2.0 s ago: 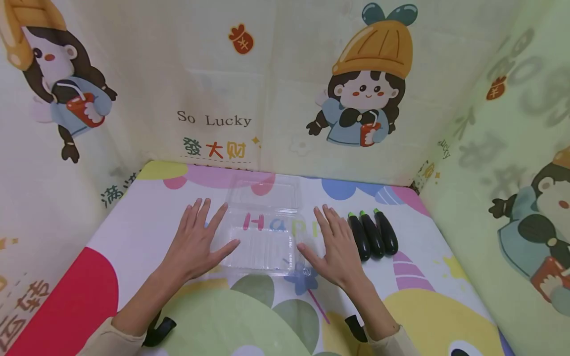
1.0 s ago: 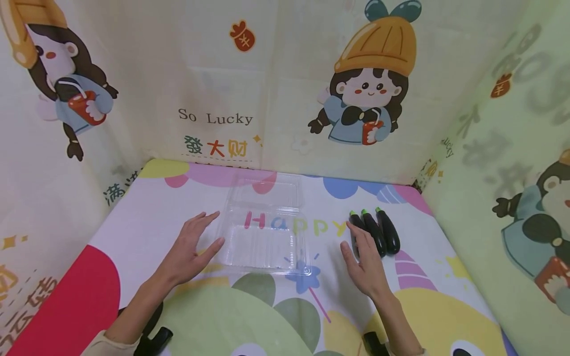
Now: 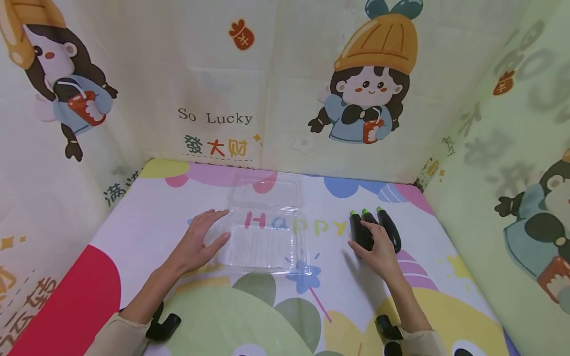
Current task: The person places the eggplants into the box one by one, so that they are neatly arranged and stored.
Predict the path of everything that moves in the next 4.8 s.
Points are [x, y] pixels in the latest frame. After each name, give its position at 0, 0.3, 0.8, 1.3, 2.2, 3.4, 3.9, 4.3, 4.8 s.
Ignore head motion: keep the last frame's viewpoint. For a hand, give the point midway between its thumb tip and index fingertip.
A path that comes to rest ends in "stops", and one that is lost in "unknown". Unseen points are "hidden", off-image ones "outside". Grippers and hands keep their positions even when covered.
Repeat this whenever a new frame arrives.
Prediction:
dark purple eggplant with green stem: [361, 233] [361, 233] [360, 233] [358, 232] [356, 231] [341, 219] [330, 215] [317, 214] [300, 219]
right hand: [358, 234] [357, 237] [357, 240] [353, 242] [355, 240] [342, 231] [331, 228] [318, 230] [301, 235]

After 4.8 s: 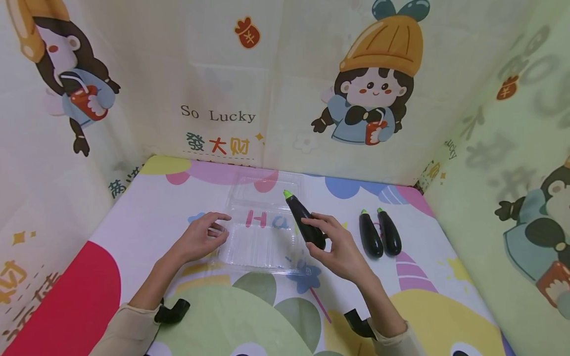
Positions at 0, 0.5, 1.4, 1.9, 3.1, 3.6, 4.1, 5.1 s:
dark purple eggplant with green stem: [305, 220] [291, 225] [278, 232] [274, 233] [268, 229] stops
right hand: [304, 235] [294, 239] [283, 243] [280, 244] [277, 237] [276, 236] [278, 232] [291, 228]

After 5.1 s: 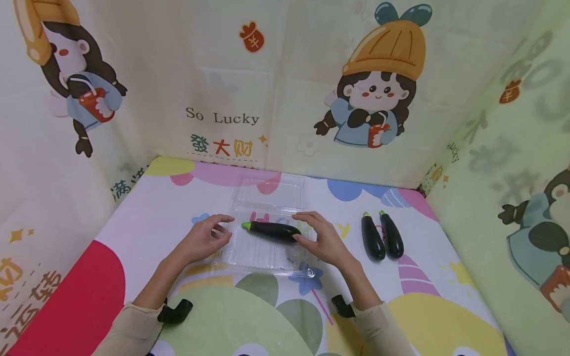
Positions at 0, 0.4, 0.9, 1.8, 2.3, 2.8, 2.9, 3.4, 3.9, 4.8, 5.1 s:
right hand: [293, 229] [302, 228] [314, 229] [337, 230] [350, 229] [360, 228] [361, 229] [367, 230] [369, 233] [367, 239] [366, 239]

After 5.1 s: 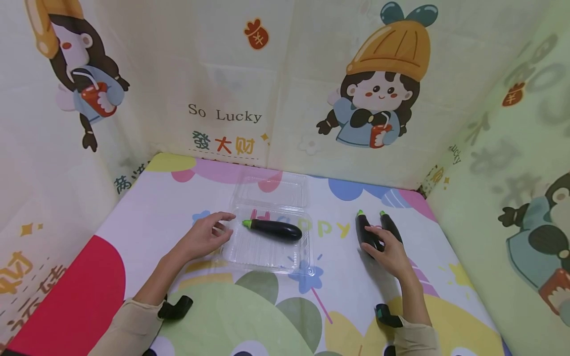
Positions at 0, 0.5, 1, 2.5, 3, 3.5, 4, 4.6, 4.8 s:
dark purple eggplant with green stem: [366, 233] [364, 230] [360, 228] [343, 222] [337, 220] [329, 219] [320, 220] [305, 224] [300, 225]
right hand: [367, 239] [365, 238] [359, 236] [339, 232] [334, 230] [326, 231] [316, 233] [303, 238] [299, 239]

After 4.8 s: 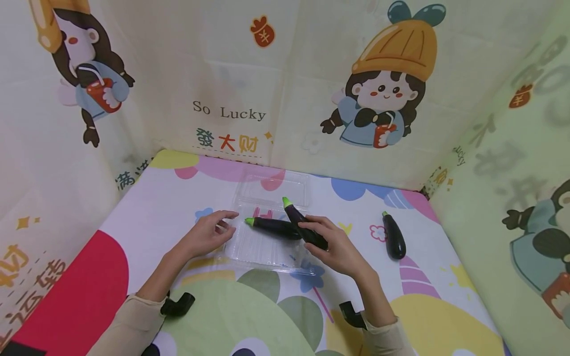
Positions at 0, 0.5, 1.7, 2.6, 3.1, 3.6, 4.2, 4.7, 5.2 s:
dark purple eggplant with green stem: [304, 224] [293, 229] [279, 234] stops
right hand: [302, 238] [292, 242] [278, 246] [275, 250] [276, 248] [279, 244] [290, 240] [301, 239] [312, 238]

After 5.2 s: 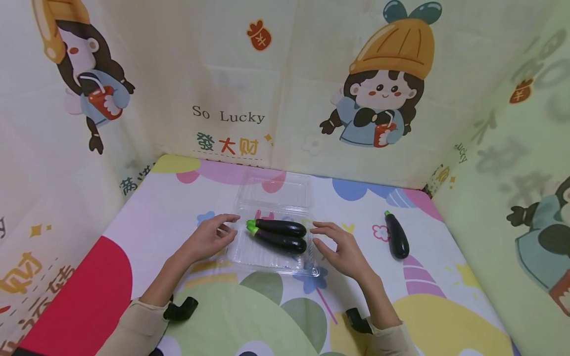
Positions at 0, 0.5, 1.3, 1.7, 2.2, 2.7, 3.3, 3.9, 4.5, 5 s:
right hand: [312, 239] [324, 239] [339, 236] [350, 232] [360, 230] [373, 227] [382, 228] [392, 231] [399, 236] [401, 240]

